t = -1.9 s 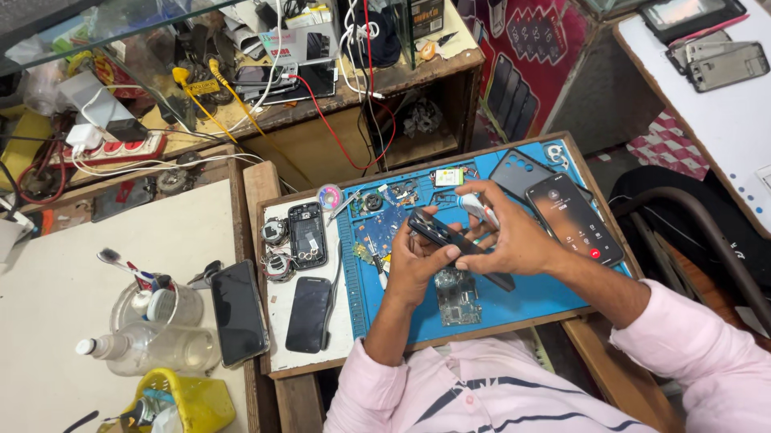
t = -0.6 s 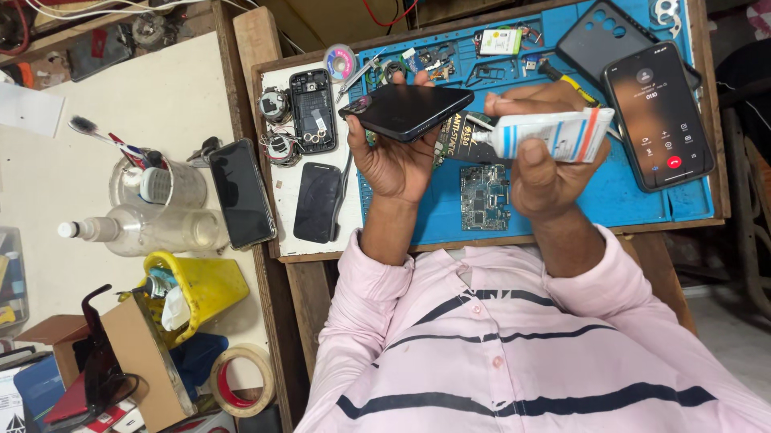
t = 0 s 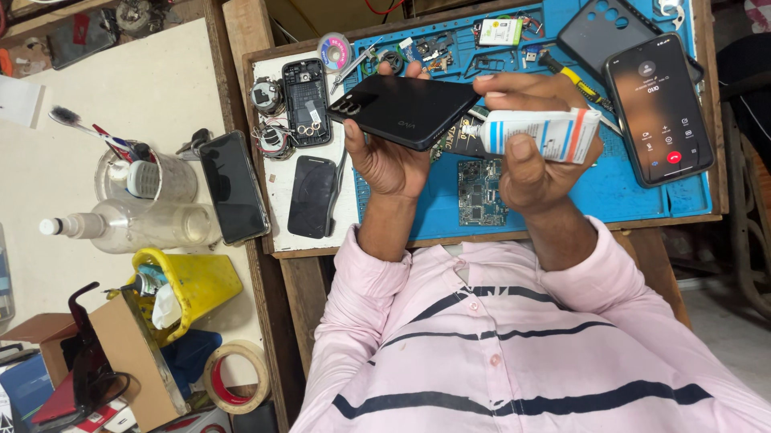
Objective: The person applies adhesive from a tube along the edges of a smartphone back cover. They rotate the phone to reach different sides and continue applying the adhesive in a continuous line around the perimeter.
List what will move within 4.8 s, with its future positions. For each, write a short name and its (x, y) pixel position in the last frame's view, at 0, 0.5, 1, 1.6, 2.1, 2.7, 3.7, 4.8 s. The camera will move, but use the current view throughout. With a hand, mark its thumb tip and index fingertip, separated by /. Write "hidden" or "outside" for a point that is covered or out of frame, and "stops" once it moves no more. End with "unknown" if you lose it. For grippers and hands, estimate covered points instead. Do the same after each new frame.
dark blue Vivo smartphone: (404, 111) (405, 115) (404, 115) (401, 112) (402, 113) (394, 103) (408, 117) (412, 132)
white adhesive tube: (536, 135) (528, 150) (532, 143) (527, 138) (532, 132) (725, 45) (554, 125) (593, 48)
left hand: (348, 125)/(386, 73) (350, 129)/(387, 75) (350, 129)/(385, 75) (349, 127)/(384, 74) (351, 128)/(384, 74) (334, 123)/(387, 71) (350, 132)/(410, 81) (350, 142)/(417, 88)
right hand: (517, 138)/(497, 99) (506, 149)/(491, 110) (509, 143)/(496, 104) (504, 138)/(491, 101) (511, 128)/(497, 96) (740, 44)/(684, 21) (532, 121)/(513, 83) (611, 51)/(573, 41)

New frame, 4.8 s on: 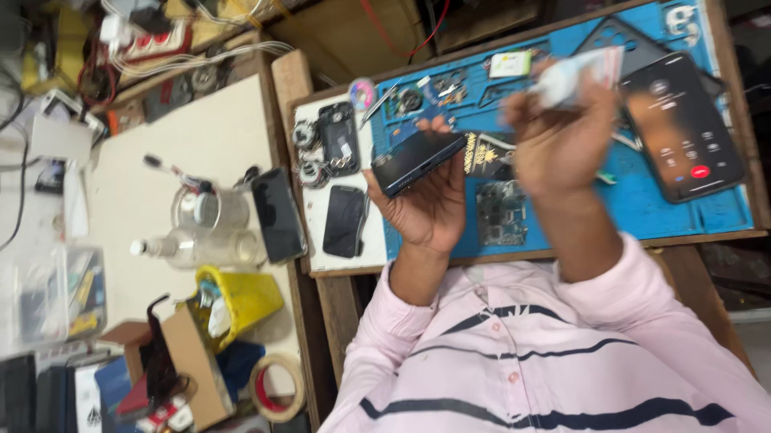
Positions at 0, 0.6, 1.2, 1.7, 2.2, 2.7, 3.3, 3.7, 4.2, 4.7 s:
dark blue Vivo smartphone: (418, 162) (395, 142) (397, 103) (442, 121) (474, 145) (485, 163) (451, 166) (452, 164) (472, 161) (478, 141)
white adhesive tube: (578, 77) (768, 60) (509, 99) (515, 141) (524, 167) (525, 183) (510, 172) (504, 170) (524, 155) (532, 144)
left hand: (361, 174)/(420, 123) (429, 176)/(356, 100) (423, 150)/(450, 132) (458, 160)/(487, 145) (484, 185)/(502, 169) (493, 208)/(511, 194) (463, 201)/(471, 208) (461, 197)/(449, 201) (461, 175)/(440, 127) (484, 172)/(479, 121)
right hand: (596, 79)/(559, 72) (764, 59)/(727, 25) (516, 116)/(502, 72) (518, 171)/(504, 117) (522, 197)/(506, 143) (508, 227)/(504, 155) (478, 245)/(493, 148) (467, 241)/(485, 144) (486, 224)/(517, 128) (502, 214)/(535, 116)

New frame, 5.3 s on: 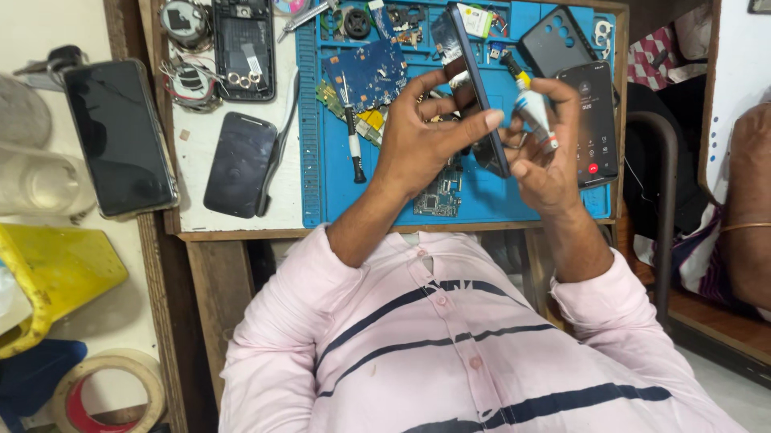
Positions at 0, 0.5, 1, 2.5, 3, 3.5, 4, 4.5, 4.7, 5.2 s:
dark blue Vivo smartphone: (472, 90) (452, 76) (455, 78) (455, 85) (447, 87) (442, 86) (448, 76) (450, 75) (449, 77) (445, 80)
white adhesive tube: (535, 114) (568, 145) (558, 147) (540, 134) (519, 122) (516, 112) (516, 102) (515, 107) (515, 107) (514, 115)
left hand: (489, 120)/(461, 75) (476, 94)/(435, 62) (474, 88)/(439, 72) (481, 110)/(413, 58) (476, 115)/(409, 67) (473, 116)/(409, 68) (475, 122)/(412, 62) (478, 126)/(413, 61) (479, 125)/(416, 60) (480, 121)/(410, 59)
right hand: (517, 166)/(547, 87) (509, 146)/(584, 119) (505, 141)/(570, 126) (502, 146)/(538, 97) (491, 143)/(511, 90) (491, 132)/(512, 81) (494, 129)/(513, 71) (489, 125)/(512, 77) (489, 125)/(511, 78) (492, 133)/(510, 86)

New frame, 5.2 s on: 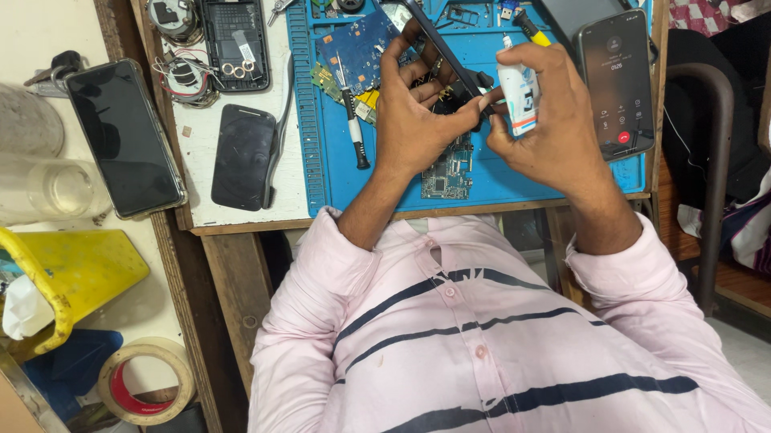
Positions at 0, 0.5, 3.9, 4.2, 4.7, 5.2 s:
dark blue Vivo smartphone: (441, 58) (447, 66) outside outside (420, 82) (450, 44)
white adhesive tube: (518, 93) (560, 148) hidden outside (617, 98) (634, 79)
left hand: (483, 100)/(404, 36) (479, 103)/(408, 39) outside (351, 34)/outside (425, 159)/(414, 3) (479, 88)/(454, 32)
right hand: (496, 113)/(510, 62) (542, 147)/(564, 109) unknown

